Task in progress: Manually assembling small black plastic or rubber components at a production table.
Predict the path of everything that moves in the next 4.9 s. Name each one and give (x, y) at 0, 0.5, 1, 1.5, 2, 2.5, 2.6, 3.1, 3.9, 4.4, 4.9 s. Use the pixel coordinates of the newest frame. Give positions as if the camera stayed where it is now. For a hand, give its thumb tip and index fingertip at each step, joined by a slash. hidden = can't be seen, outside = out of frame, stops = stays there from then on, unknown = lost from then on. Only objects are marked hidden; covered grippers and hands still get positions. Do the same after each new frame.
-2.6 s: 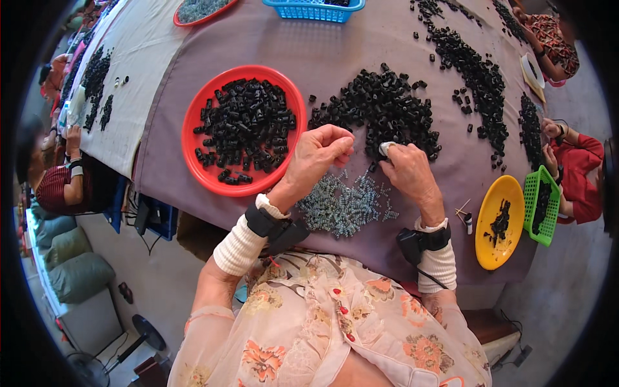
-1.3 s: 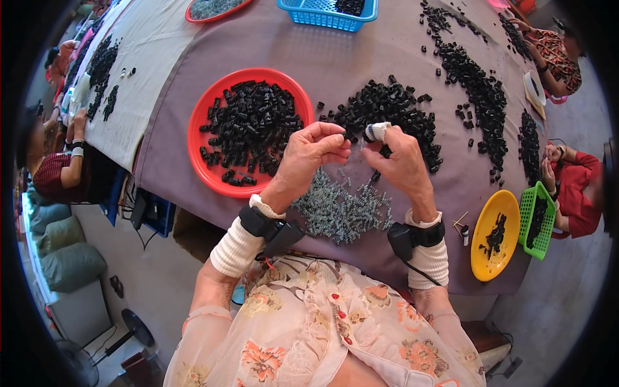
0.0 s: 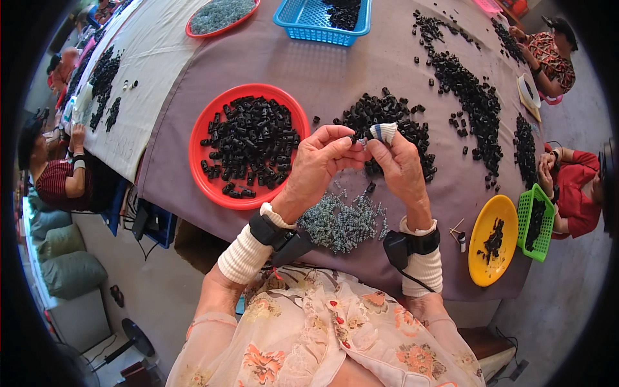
small black plastic part: (353, 139) (356, 139) (361, 143) hidden hidden hidden hidden hidden hidden hidden (335, 150)
left hand: (344, 137)/(351, 132) (347, 139)/(354, 130) (356, 142)/(358, 138) (343, 134)/(346, 130) (311, 135)/(319, 130) (316, 142)/(323, 137) (315, 141)/(323, 137) (344, 150)/(348, 151) (348, 146)/(351, 145) (343, 143)/(350, 147) (340, 153)/(349, 142)
right hand: (371, 142)/(370, 139) (371, 139)/(373, 135) (366, 140)/(370, 138) (370, 142)/(370, 136) (357, 143)/(358, 142) (352, 149)/(349, 145) (351, 150)/(349, 145) (356, 154)/(361, 151) (357, 147)/(365, 147) (359, 154)/(364, 141) (364, 146)/(368, 141)

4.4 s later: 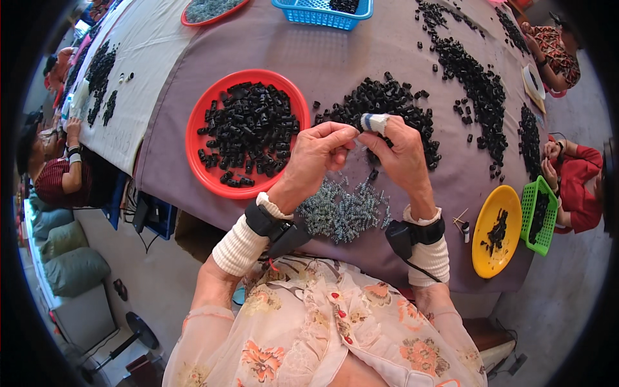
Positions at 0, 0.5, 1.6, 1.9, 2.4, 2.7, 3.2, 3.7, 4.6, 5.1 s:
small black plastic part: hidden (336, 136) (351, 138) (330, 118) (329, 123) (335, 128) (348, 129) (350, 131) (364, 129) (366, 128)
left hand: (345, 129)/(353, 132) (342, 139)/(351, 127) (353, 145)/(353, 133) (333, 122)/(333, 113) (330, 129)/(330, 120) (337, 132)/(337, 124) (345, 135)/(350, 124) (347, 137)/(350, 122) (364, 135)/(365, 123) (367, 134)/(369, 121)
right hand: (362, 140)/(367, 126) (367, 132)/(371, 126) (360, 136)/(367, 131) (365, 130)/(369, 119) (350, 149)/(352, 145) (356, 141)/(365, 128) (356, 145)/(363, 128) (357, 145)/(365, 123) (380, 132)/(378, 125) (384, 130)/(386, 115)

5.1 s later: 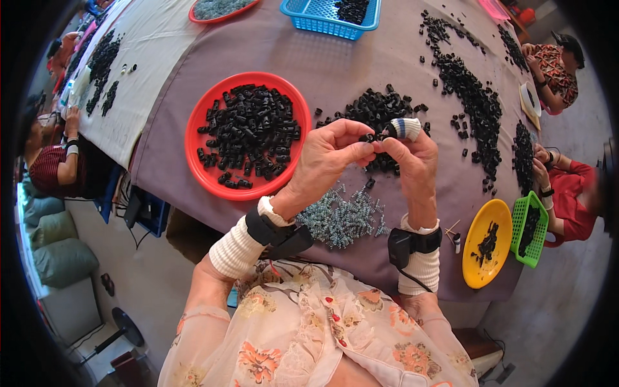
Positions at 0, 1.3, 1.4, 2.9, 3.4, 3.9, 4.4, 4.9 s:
left hand: (368, 144)/(370, 132) (363, 144)/(366, 131) (363, 144)/(366, 131) (355, 145)/(364, 130) (351, 148)/(360, 132) (359, 145)/(364, 134) (353, 133)/(362, 135) (349, 126)/(361, 139)
right hand: (384, 141)/(387, 127) (374, 143)/(382, 131) (373, 143)/(381, 132) (374, 144)/(379, 137) (376, 151)/(379, 145) (373, 148)/(379, 143) (361, 146)/(374, 130) (356, 147)/(373, 136)

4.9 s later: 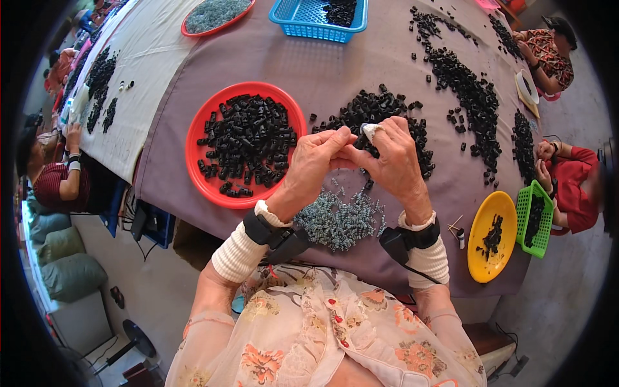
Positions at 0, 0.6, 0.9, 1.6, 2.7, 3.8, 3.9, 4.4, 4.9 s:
small black plastic part: hidden hidden hidden hidden hidden (347, 140) (339, 139) (336, 148) (346, 153)
left hand: (342, 129)/(355, 141) (341, 130)/(355, 151) (347, 137)/(358, 155) (343, 139)/(356, 156) (316, 144)/(323, 147) (347, 143)/(348, 134) (341, 142)/(342, 134) (339, 157)/(340, 143) (347, 160)/(348, 147)
right hand: (350, 150)/(366, 137) (352, 151)/(366, 143) (352, 155)/(366, 148) (351, 157)/(361, 148) (376, 165)/(380, 162) (368, 151)/(370, 148) (365, 162)/(371, 157) (364, 162)/(368, 158) (357, 156)/(361, 147)

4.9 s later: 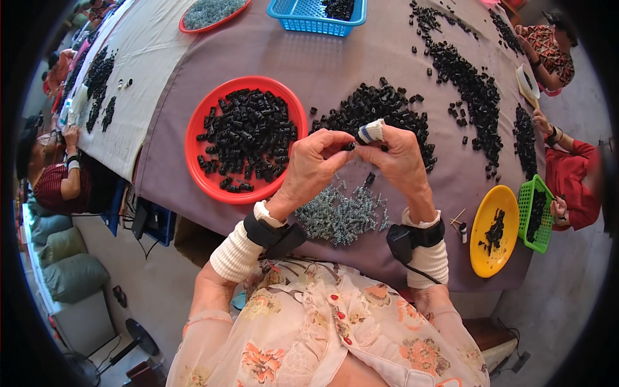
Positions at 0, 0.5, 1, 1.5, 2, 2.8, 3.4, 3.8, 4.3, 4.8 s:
small black plastic part: (348, 146) (350, 146) (352, 148) (341, 133) (330, 131) (325, 130) (349, 115) (364, 109) (370, 107) (370, 110)
left hand: (350, 154)/(350, 140) (349, 153)/(349, 140) (348, 156)/(352, 143) (340, 141)/(343, 129) (330, 138)/(331, 126) (326, 136)/(328, 126) (353, 119)/(355, 110) (366, 114)/(369, 104) (370, 114)/(373, 100) (365, 119)/(370, 103)
right hand: (359, 149)/(363, 140) (361, 149)/(366, 142) (360, 152)/(364, 140) (357, 137)/(360, 128) (337, 176)/(339, 171) (343, 145)/(343, 141) (366, 127)/(369, 113) (382, 124)/(384, 108) (382, 114)/(390, 101) (382, 116)/(389, 106)

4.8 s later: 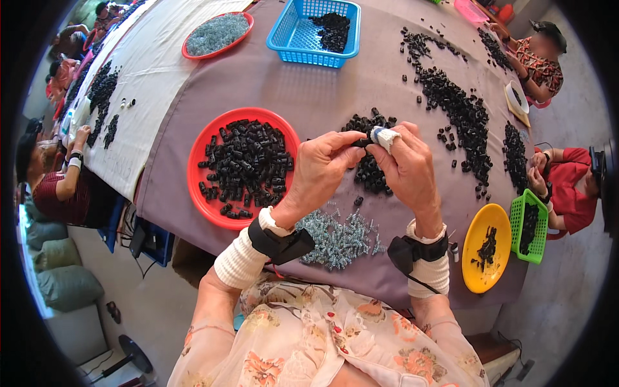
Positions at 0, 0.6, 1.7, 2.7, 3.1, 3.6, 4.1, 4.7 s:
left hand: (356, 150)/(361, 135) (356, 153)/(360, 139) (356, 159)/(360, 149) (350, 154)/(359, 162) (346, 150)/(358, 163) (346, 160)/(356, 174) (282, 144)/(295, 145) (252, 147)/(262, 145)
right hand: (371, 147)/(377, 138) (369, 150)/(376, 141) (374, 158)/(373, 153) (356, 169)/(369, 157) (359, 168)/(369, 161) (350, 173)/(362, 166) (370, 169)/(379, 162) (371, 192)/(377, 186)

